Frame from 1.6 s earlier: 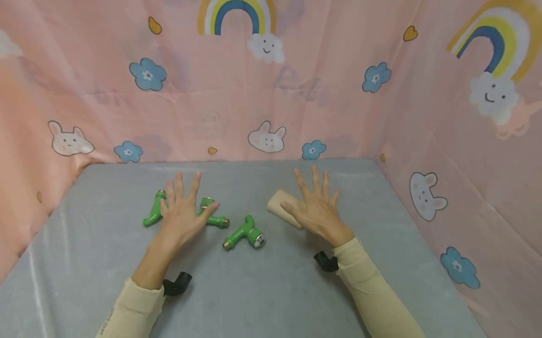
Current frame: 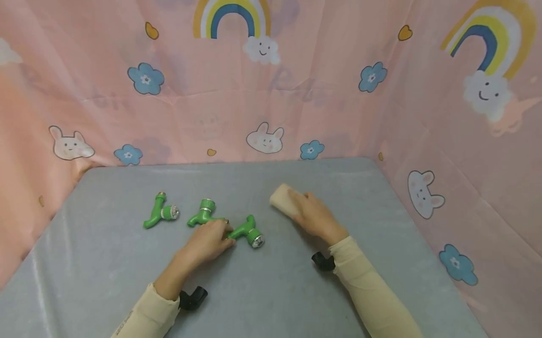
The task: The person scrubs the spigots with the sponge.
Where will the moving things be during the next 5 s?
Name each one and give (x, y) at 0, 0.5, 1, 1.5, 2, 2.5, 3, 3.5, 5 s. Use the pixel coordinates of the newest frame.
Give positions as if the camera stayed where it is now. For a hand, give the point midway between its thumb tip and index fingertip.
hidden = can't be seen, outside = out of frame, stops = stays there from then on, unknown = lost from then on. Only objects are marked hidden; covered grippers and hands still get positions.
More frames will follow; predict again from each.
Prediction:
beige sponge: (286, 201) (279, 193) (259, 204) (277, 192) (263, 193) (260, 194) (276, 188) (265, 196) (264, 195)
green spigot: (247, 231) (249, 217) (232, 205) (242, 202) (239, 202) (244, 210) (246, 208) (247, 213) (240, 209)
left hand: (242, 236) (245, 221) (241, 207) (240, 206) (242, 205) (245, 206) (246, 206) (248, 209) (242, 202)
right hand: (298, 201) (289, 196) (270, 209) (287, 197) (274, 200) (273, 199) (284, 194) (276, 200) (276, 198)

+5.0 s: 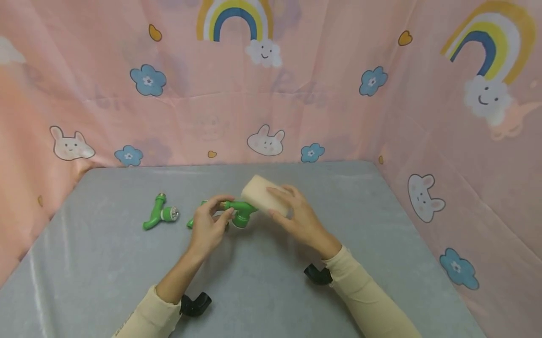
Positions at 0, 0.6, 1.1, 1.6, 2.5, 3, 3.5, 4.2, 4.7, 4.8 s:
beige sponge: (265, 196) (262, 198) (275, 197) (257, 206) (264, 195) (256, 199) (270, 195) (266, 196) (257, 197) (253, 203)
green spigot: (240, 210) (240, 215) (236, 217) (234, 226) (239, 223) (247, 227) (248, 223) (248, 223) (247, 226) (246, 228)
left hand: (243, 204) (241, 202) (235, 200) (238, 200) (247, 203) (252, 211) (252, 213) (256, 221) stops
right hand: (276, 199) (278, 200) (285, 200) (269, 212) (275, 202) (271, 203) (280, 199) (276, 201) (272, 202) (267, 207)

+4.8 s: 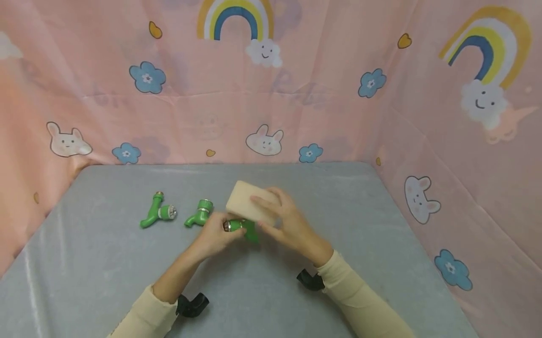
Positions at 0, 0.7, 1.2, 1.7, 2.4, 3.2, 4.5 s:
beige sponge: (252, 203) (270, 187) (263, 197) (274, 189) (273, 194) (267, 199) (260, 199)
green spigot: (244, 227) (241, 217) (236, 218) (234, 211) (233, 210) (231, 207) (233, 212)
left hand: (255, 224) (248, 219) (247, 216) (242, 211) (241, 209) (242, 205) (243, 201)
right hand: (265, 207) (278, 196) (272, 202) (281, 194) (282, 197) (276, 204) (274, 203)

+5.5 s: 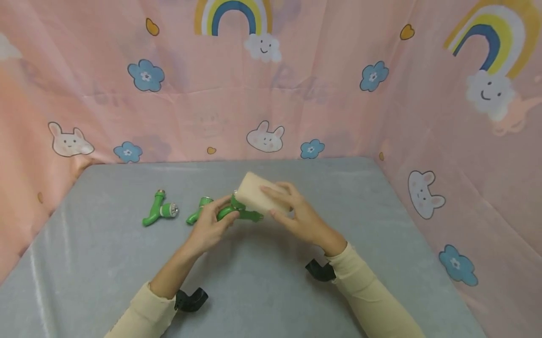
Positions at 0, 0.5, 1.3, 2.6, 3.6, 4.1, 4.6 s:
green spigot: (238, 210) (236, 208) (232, 203) (230, 206) (227, 204) (223, 201) (220, 198)
left hand: (248, 203) (247, 203) (240, 198) (243, 203) (245, 206) (233, 196) (234, 197)

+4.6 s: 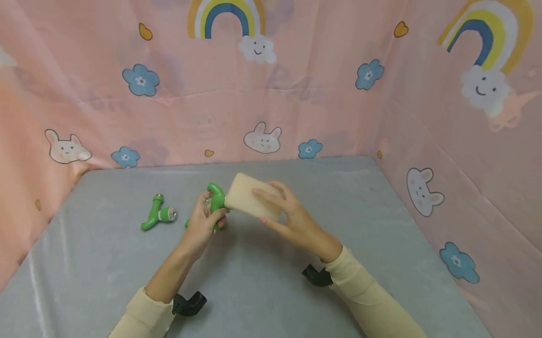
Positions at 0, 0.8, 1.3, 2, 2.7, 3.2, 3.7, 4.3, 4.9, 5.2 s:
beige sponge: (252, 197) (248, 197) (252, 194) (266, 184) (249, 200) (256, 191) (252, 199) (271, 192) (263, 195) (274, 188)
green spigot: (218, 200) (219, 219) (229, 215) (232, 210) (230, 228) (226, 207) (232, 224) (230, 201) (229, 202) (226, 197)
left hand: (231, 199) (238, 201) (244, 209) (244, 208) (249, 211) (245, 206) (252, 213) (242, 206) (246, 209) (238, 199)
right hand: (266, 204) (264, 202) (263, 201) (276, 191) (260, 209) (267, 200) (263, 205) (282, 196) (275, 200) (284, 194)

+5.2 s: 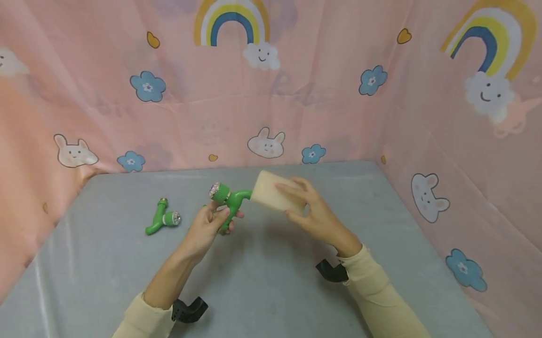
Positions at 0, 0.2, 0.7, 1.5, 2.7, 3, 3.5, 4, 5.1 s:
beige sponge: (278, 192) (268, 193) (271, 190) (265, 196) (272, 189) (283, 179) (272, 188) (258, 199) (254, 207)
green spigot: (230, 201) (232, 203) (240, 201) (235, 199) (241, 203) (243, 202) (244, 209) (239, 220) (244, 181)
left hand: (242, 203) (243, 205) (251, 207) (249, 205) (253, 212) (253, 212) (254, 215) (252, 210) (247, 205)
right hand: (288, 198) (280, 201) (282, 198) (278, 203) (283, 197) (291, 189) (285, 195) (272, 208) (270, 211)

